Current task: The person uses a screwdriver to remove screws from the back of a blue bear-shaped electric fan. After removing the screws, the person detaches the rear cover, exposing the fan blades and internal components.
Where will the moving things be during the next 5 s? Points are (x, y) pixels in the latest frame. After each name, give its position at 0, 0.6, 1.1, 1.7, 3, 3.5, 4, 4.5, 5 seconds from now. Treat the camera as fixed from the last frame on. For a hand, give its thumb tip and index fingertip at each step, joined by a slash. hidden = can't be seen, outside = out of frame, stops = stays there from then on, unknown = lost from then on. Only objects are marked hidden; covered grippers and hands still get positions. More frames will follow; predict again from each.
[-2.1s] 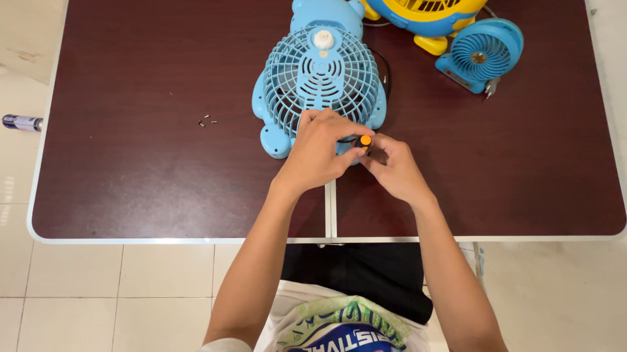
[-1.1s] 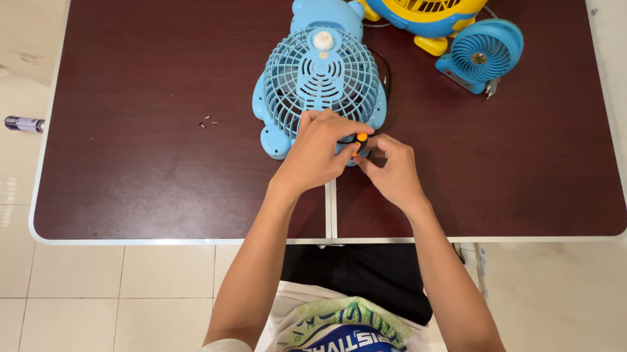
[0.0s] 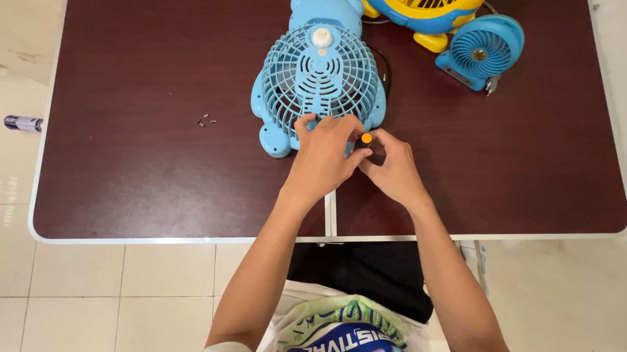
left hand: (366, 153)/(359, 139) (365, 149)/(355, 135) (362, 151)/(358, 135) (358, 150)/(366, 135) (358, 151)/(368, 133) (356, 146)/(364, 130) (355, 149)/(364, 132) (354, 149)/(363, 133) (362, 157)/(368, 131)

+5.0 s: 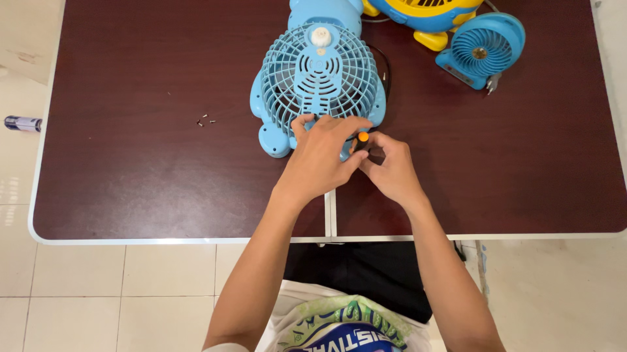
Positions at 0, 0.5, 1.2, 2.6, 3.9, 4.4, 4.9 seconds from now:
black and orange screwdriver: (360, 144) (359, 142) (355, 140) (358, 145) (376, 121) (401, 82) (395, 79)
left hand: (361, 157)/(367, 131) (356, 150)/(364, 133) (353, 146)/(362, 130) (369, 157)/(363, 126) (376, 133)/(378, 106) (398, 90)/(413, 58) (393, 85)/(402, 66)
right hand: (355, 156)/(355, 143) (363, 154)/(359, 141) (365, 154)/(361, 142) (357, 158)/(360, 144) (372, 135)/(373, 129) (393, 100)/(396, 90) (389, 98)/(390, 87)

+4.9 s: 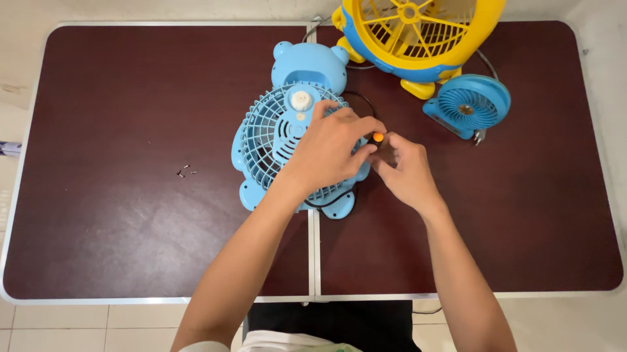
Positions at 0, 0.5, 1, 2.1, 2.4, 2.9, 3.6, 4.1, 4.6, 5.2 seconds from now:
left hand: (371, 150)/(380, 133) (368, 149)/(381, 136) (367, 153)/(371, 141) (376, 153)/(375, 142) (386, 158)/(368, 141) (376, 152)/(382, 144) (385, 159)/(391, 134) (384, 158)/(371, 147) (369, 149)/(392, 139) (387, 160)/(365, 142)

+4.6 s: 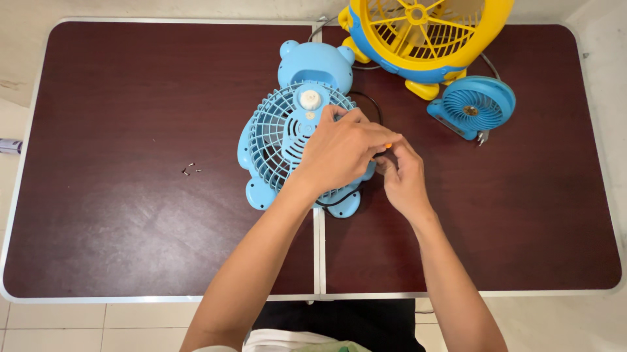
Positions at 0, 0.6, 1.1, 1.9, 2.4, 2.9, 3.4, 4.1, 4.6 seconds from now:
left hand: (375, 147)/(398, 137) (393, 158)/(372, 140) (384, 153)/(386, 141) (383, 150)/(388, 139) (396, 155)/(385, 128) (387, 153)/(380, 138) (378, 151)/(387, 136) (377, 149)/(387, 132) (389, 152)/(376, 134)
right hand: (384, 159)/(377, 141) (372, 157)/(378, 144) (375, 159)/(377, 141) (375, 156)/(376, 140) (375, 157)/(378, 140) (370, 159)/(380, 141) (375, 156)/(373, 141) stops

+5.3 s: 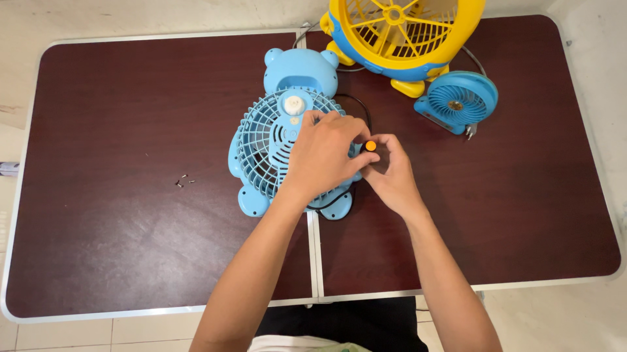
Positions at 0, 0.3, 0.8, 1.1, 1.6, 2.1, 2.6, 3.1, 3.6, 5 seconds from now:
left hand: (377, 159)/(364, 143) (375, 154)/(371, 131) (372, 154)/(363, 138) (377, 156)/(370, 132) (373, 157)/(363, 143) (366, 155)/(371, 132) (377, 159)/(360, 141) (367, 155)/(373, 138) (368, 157)/(373, 132) (364, 148)/(367, 128)

